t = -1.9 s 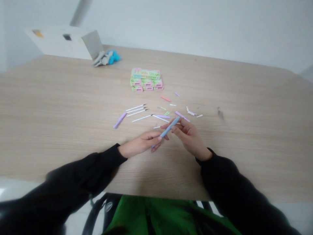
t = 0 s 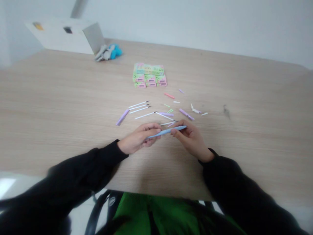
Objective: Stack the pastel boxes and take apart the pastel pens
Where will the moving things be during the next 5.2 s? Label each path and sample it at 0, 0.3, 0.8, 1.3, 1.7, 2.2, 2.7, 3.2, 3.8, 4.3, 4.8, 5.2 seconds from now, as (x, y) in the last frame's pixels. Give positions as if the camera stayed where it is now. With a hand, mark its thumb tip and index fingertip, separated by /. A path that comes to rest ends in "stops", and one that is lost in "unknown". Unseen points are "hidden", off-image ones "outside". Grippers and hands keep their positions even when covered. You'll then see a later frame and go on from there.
blue pen upper barrel with clip: (156, 135) (158, 135) (158, 135) (154, 138) (161, 135) (163, 137) (155, 137) (154, 127) stops
blue pen lower barrel: (178, 129) (179, 129) (179, 132) (176, 132) (176, 132) (176, 135) (173, 135) stops
purple pen upper barrel with clip: (123, 117) (123, 117) (123, 117) (123, 117) (123, 117) (123, 117) (124, 115) (125, 113) (127, 108) (151, 121) (156, 128) (145, 134)
purple pen lower barrel: (167, 114) (167, 114) (167, 114) (167, 114) (167, 114) (167, 114) (167, 114) (167, 114) (167, 114) (181, 110) (170, 121) (166, 128)
left hand: (162, 129)/(160, 132) (162, 129)/(158, 134) (162, 127)/(160, 131) (162, 129)/(165, 139) (163, 134)/(163, 139) (161, 139)/(168, 133) (127, 107)/(128, 102) (129, 115)/(121, 114) (127, 110)/(126, 111) (151, 125)/(153, 123) (157, 131)/(158, 134) (151, 125)/(156, 133)
right hand: (169, 132)/(173, 132) (169, 132)/(173, 133) (168, 135)/(173, 136) (169, 133)/(173, 135) (169, 134)/(172, 134) (168, 136)/(174, 137) (169, 135)/(172, 137) (170, 129)/(171, 129) (171, 114)/(168, 114) (175, 113)/(174, 110) (162, 125)/(166, 121) (161, 131)/(165, 129)

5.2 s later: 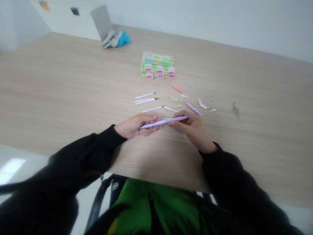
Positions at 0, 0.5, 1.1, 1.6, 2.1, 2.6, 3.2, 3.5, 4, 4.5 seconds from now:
purple pen upper barrel with clip: (152, 125) (150, 125) (153, 126) (157, 128) (163, 125) (156, 126) (161, 123) (160, 125) (165, 124) (158, 128)
left hand: (159, 116)/(163, 125) (157, 122)/(164, 125) (161, 123)/(164, 128) (160, 127)/(164, 129) (161, 127)/(164, 131) (162, 120)/(163, 130) (161, 119)/(158, 125) (162, 122)/(160, 130) stops
right hand: (169, 122)/(173, 121) (169, 122)/(172, 123) (171, 123)/(174, 121) (172, 123)/(174, 121) (171, 125)/(172, 123) (168, 124)/(172, 125) (167, 124)/(170, 126) (168, 125)/(170, 126) (168, 125)/(171, 126) (167, 128)/(168, 129)

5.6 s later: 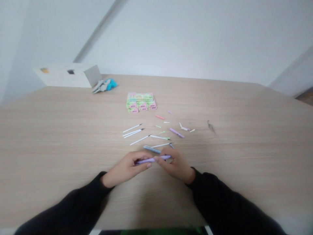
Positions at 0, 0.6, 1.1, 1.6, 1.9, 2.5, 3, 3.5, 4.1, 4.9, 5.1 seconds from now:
blue pen lower barrel: (167, 156) (167, 156) (167, 156) (167, 156) (167, 156) (167, 156) (167, 156) (167, 156) (164, 154) (166, 145) (165, 147)
purple pen upper barrel with clip: (145, 161) (144, 164) (145, 163) (138, 167) (142, 164) (132, 161) (132, 164) (134, 158) (135, 155) (135, 150) (135, 151)
purple pen lower barrel: (163, 157) (160, 157) (157, 155) (154, 156) (155, 155) (171, 134) (170, 135) (167, 137) stops
left hand: (152, 163)/(154, 164) (149, 158)/(148, 168) (151, 160)/(149, 170) (146, 157)/(149, 166) (150, 160)/(148, 166) (144, 148)/(144, 155) (145, 151)/(145, 157) (144, 151)/(145, 153) (145, 151)/(143, 155) (147, 155)/(146, 148) (147, 155)/(145, 155)
right hand: (154, 157)/(162, 163) (154, 157)/(157, 157) (155, 159)/(156, 153) (159, 154)/(159, 154) (160, 153)/(158, 155) (174, 134)/(171, 132) (175, 137)/(171, 137) (171, 140)/(167, 140) (163, 155)/(163, 154) (162, 146)/(164, 145) (158, 150)/(160, 148)

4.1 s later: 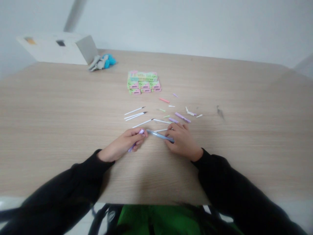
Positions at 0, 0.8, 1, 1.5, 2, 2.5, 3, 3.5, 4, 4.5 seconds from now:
blue pen upper barrel with clip: (155, 134) (152, 135) (151, 136) (147, 139) (145, 139) (145, 139) (148, 140) (143, 124) (119, 114) (111, 110)
blue pen lower barrel: (168, 139) (176, 127) (173, 131) (172, 132) (163, 133) (168, 131) (165, 135) (195, 116) (204, 115) (209, 116)
purple pen upper barrel with clip: (137, 138) (137, 134) (137, 135) (135, 134) (136, 134) (136, 134) (137, 135) (125, 125) (104, 116) (98, 111)
left hand: (148, 135)/(146, 138) (151, 139)/(149, 132) (151, 138)/(149, 139) (147, 132)/(146, 145) (148, 133)/(145, 145) (149, 133)/(147, 145) (148, 134)/(146, 146) (137, 123)/(137, 128) (113, 111)/(113, 111) (104, 111)/(104, 111)
right hand: (166, 139)/(167, 139) (167, 130)/(169, 129) (163, 134)/(165, 132) (166, 136)/(165, 132) (167, 130)/(168, 130) (167, 132)/(169, 132) (167, 133)/(170, 135) (192, 117)/(192, 114) (202, 117)/(198, 116) (207, 117)/(207, 115)

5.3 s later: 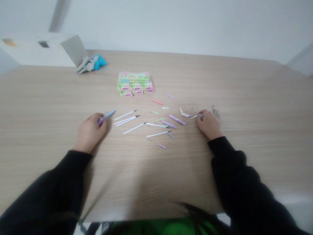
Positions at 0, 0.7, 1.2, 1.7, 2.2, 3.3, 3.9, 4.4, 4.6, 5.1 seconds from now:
blue pen upper barrel with clip: (110, 114) (111, 110) (117, 109) (111, 106) (116, 108) (128, 115) (128, 116) (125, 119) stops
purple pen upper barrel with clip: (101, 121) (107, 116) (111, 112) (106, 112) (110, 113) (118, 120) (118, 121) (107, 127) stops
left hand: (106, 120)/(104, 117) (106, 116)/(106, 108) (114, 113)/(114, 111) (111, 111)/(111, 112) (116, 112)/(116, 113) (125, 119)/(126, 121) (130, 121)/(127, 116) (136, 121)/(139, 122) (157, 132)/(157, 136) (156, 141)/(158, 138)
right hand: (199, 115)/(199, 114) (199, 116)/(199, 114) (200, 115)/(200, 114) (202, 116)/(198, 113) (197, 115)/(196, 110) (179, 97)/(177, 98) (176, 99)/(175, 101) (165, 114)/(165, 114) (154, 130)/(154, 130) (174, 131)/(173, 133)

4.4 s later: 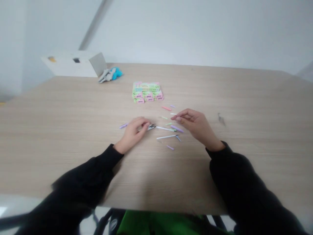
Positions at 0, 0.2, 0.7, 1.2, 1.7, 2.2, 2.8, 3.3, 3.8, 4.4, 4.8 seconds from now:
blue pen upper barrel with clip: (140, 122) (139, 123) (139, 123) (139, 123) (139, 123) (139, 123) (139, 123) (139, 123) (139, 123) (146, 119) (167, 141)
small blue pen plunger: (179, 138) (179, 138) (179, 138) (178, 137) (175, 135) (170, 141) (170, 141) (168, 142) (169, 140) (175, 133) (178, 131)
left hand: (149, 123)/(151, 125) (168, 133)/(167, 138) (166, 142)/(167, 140) (167, 144)/(166, 143) (168, 148)/(168, 149) (168, 149)/(169, 153) (169, 149)/(168, 151) (168, 145)/(165, 148) (131, 117)/(130, 117) (147, 120)/(146, 120) (170, 139)/(171, 143)
right hand: (175, 118)/(175, 118) (166, 131)/(165, 132) (181, 135)/(181, 136) (178, 138)/(179, 140) (175, 134)/(170, 130) (169, 139)/(170, 136) (170, 141)/(170, 139) (166, 144)/(165, 140) (170, 139)/(168, 136) (174, 133)/(174, 131) (179, 129)/(182, 127)

